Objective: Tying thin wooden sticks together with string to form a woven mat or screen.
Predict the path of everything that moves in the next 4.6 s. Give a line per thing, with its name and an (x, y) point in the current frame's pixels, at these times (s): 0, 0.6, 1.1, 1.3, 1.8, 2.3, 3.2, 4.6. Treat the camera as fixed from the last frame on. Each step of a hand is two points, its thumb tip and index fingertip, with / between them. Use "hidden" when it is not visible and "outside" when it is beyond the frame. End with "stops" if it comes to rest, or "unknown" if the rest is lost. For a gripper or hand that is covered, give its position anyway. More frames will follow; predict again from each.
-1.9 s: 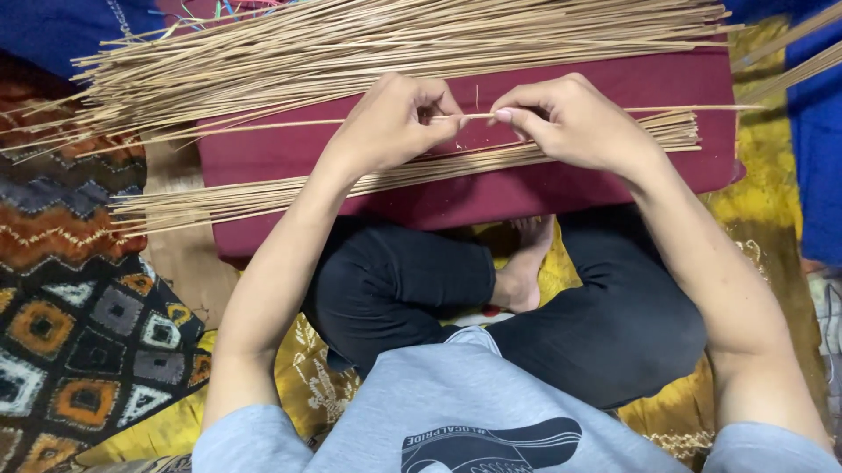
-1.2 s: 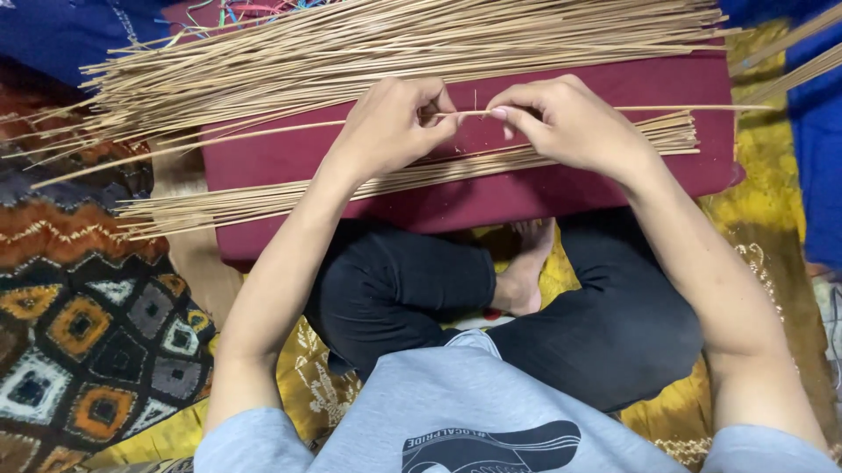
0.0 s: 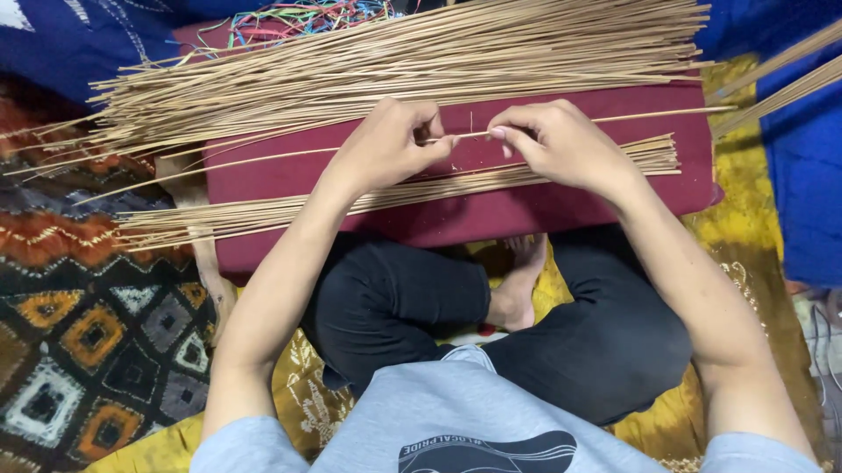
long thin wooden stick: (410, 142) (376, 147) (394, 142) (392, 146) (398, 149) (450, 140) (409, 152) (439, 146)
left hand: (448, 144)/(439, 147) (454, 147)/(453, 151) (447, 144)/(455, 153) (454, 139)/(458, 155) (457, 147)/(457, 163) (443, 146)/(442, 163) (451, 143)/(441, 169) (442, 147)/(432, 170)
right hand: (499, 134)/(487, 143) (487, 142)/(478, 154) (499, 134)/(490, 140) (487, 141)/(479, 148) (481, 147)/(477, 155) (491, 142)/(486, 147) (483, 146)/(473, 153) (482, 147)/(490, 158)

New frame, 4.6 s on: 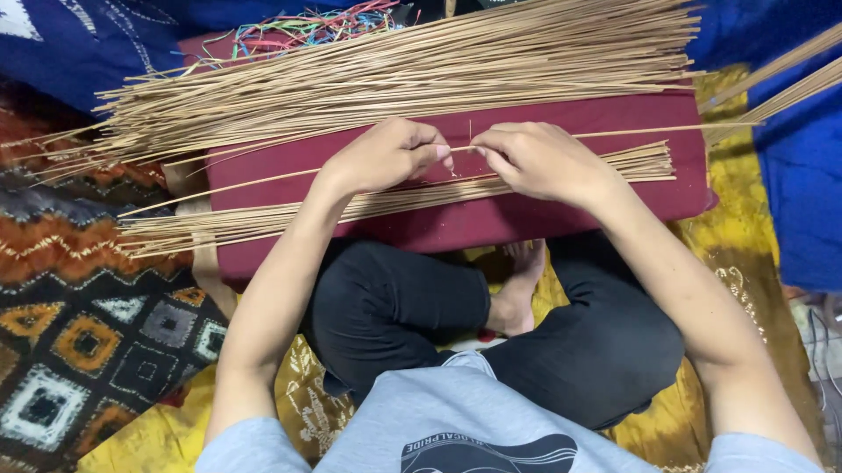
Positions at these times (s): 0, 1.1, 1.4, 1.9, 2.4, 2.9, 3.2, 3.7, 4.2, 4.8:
long thin wooden stick: (441, 151) (477, 150) (483, 149) (437, 139) (413, 144) (424, 146) (431, 144) (410, 147) (422, 153) (309, 169)
left hand: (443, 152)/(433, 175) (456, 156)/(449, 172) (458, 160)/(451, 174) (458, 145)/(456, 143) (456, 145)/(454, 144) (458, 150)/(459, 151) (458, 146)/(463, 146) (455, 147)/(462, 148) (461, 151)/(480, 149) (457, 150)/(469, 160)
right hand: (483, 152)/(491, 163) (480, 148)/(486, 157) (483, 145)/(473, 150) (495, 142)/(486, 146) (502, 135)/(490, 139) (505, 138)/(484, 139) (498, 141)/(485, 139) (494, 140)/(482, 133) (489, 151)/(475, 143) (484, 154)/(475, 151)

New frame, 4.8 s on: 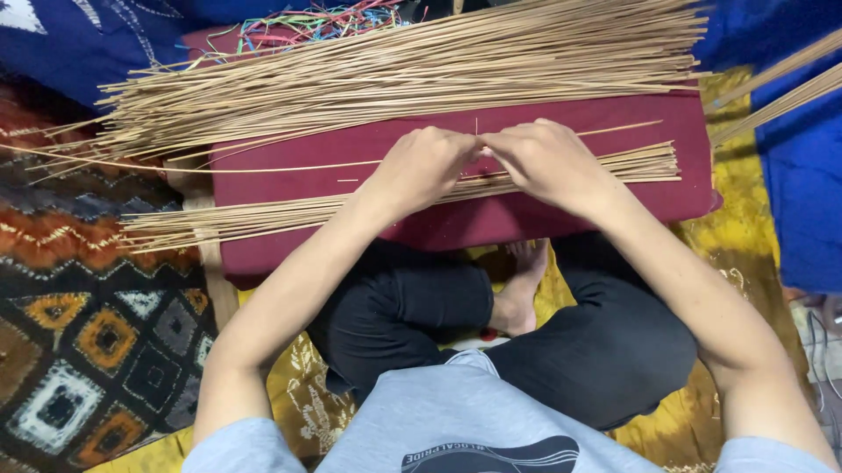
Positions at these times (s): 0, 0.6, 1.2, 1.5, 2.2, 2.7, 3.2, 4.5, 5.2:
long thin wooden stick: (316, 167) (262, 166) (222, 186) (216, 191) (194, 200) (249, 151) (319, 166) (471, 133) (508, 122)
left hand: (465, 149)/(476, 160) (465, 147)/(473, 158) (471, 147)/(475, 159) (462, 147)/(475, 155) (481, 149)/(494, 146) (474, 144)/(478, 140) (462, 142)/(472, 139) (450, 136)/(469, 135) (431, 127)/(456, 119)
right hand: (491, 154)/(482, 151) (499, 145)/(488, 137) (498, 146)/(488, 139) (498, 143)/(491, 135) (510, 142)/(499, 128) (521, 144)/(509, 139) (527, 136)/(521, 128) (506, 145)/(498, 138) (529, 129)/(517, 123)

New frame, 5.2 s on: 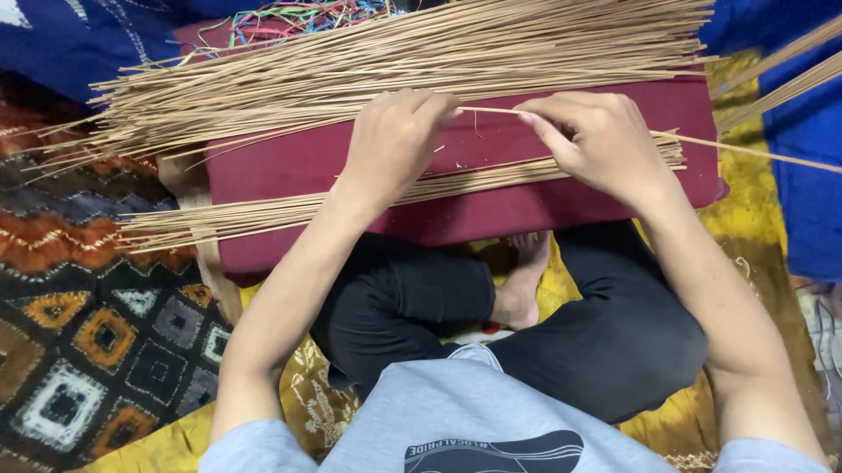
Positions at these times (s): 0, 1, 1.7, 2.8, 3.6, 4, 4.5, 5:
long thin wooden stick: (507, 112) (504, 141) (510, 140) (538, 143) (583, 175) (591, 173) (602, 172) (631, 180)
left hand: (428, 118)/(453, 110) (473, 140)/(467, 143) (471, 145)/(458, 141) (450, 146)/(458, 159) (443, 157)/(468, 166) (451, 155)/(469, 165) (439, 147)/(461, 153) (455, 157)/(483, 159)
right hand: (528, 119)/(516, 112) (513, 143)/(494, 149) (507, 142)/(487, 148) (527, 144)/(507, 150) (510, 161)/(485, 164) (511, 161)/(488, 166) (516, 151)/(496, 156) (510, 158)/(492, 160)

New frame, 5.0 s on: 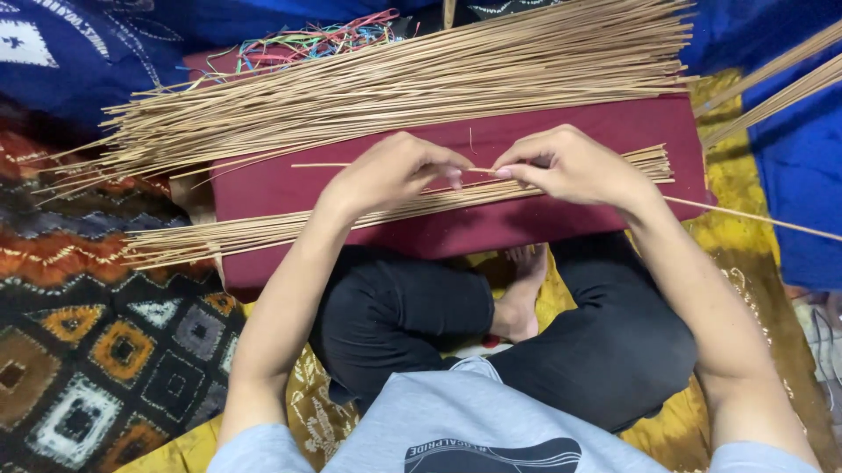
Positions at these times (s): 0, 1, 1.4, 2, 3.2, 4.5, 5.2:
long thin wooden stick: (618, 191) (643, 195) (644, 199) (651, 205) (650, 204) (619, 182) (626, 182)
left hand: (450, 172)/(477, 173) (429, 170)/(456, 176) (426, 169)/(450, 182) (425, 160)/(449, 167) (438, 166)/(456, 159) (430, 110)/(443, 107) (400, 147)/(425, 140)
right hand: (502, 172)/(485, 174) (506, 172)/(483, 165) (506, 179)/(483, 178) (507, 169)/(482, 164) (496, 167)/(473, 169) (495, 142)/(483, 146) (488, 163)/(475, 159)

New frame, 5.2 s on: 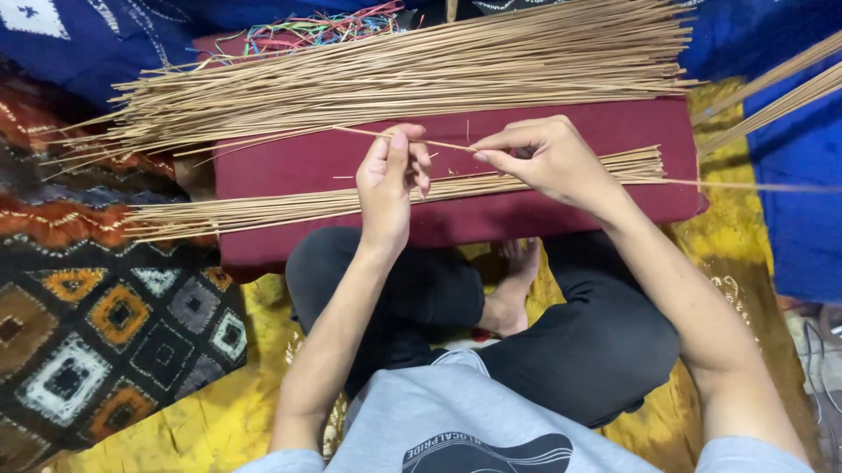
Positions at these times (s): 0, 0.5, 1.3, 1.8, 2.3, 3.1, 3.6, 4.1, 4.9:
long thin wooden stick: (612, 177) (587, 163) (465, 173) (446, 181) (426, 172) (339, 158) (272, 190) (239, 179) (224, 207)
left hand: (395, 135)/(421, 130) (410, 156)/(431, 153) (406, 171)/(425, 170) (425, 175)/(440, 168) (434, 170)/(442, 159) (421, 161)/(432, 154) (445, 172)/(453, 167) (428, 162)/(442, 154) (470, 177)/(481, 170)
right hand: (480, 154)/(467, 149) (466, 164)/(454, 159) (477, 176)/(462, 174) (477, 182)/(462, 178) (485, 168)/(470, 169) (489, 172)/(472, 172) (495, 170)/(477, 169) (503, 163)/(481, 158) (498, 178)/(479, 178)

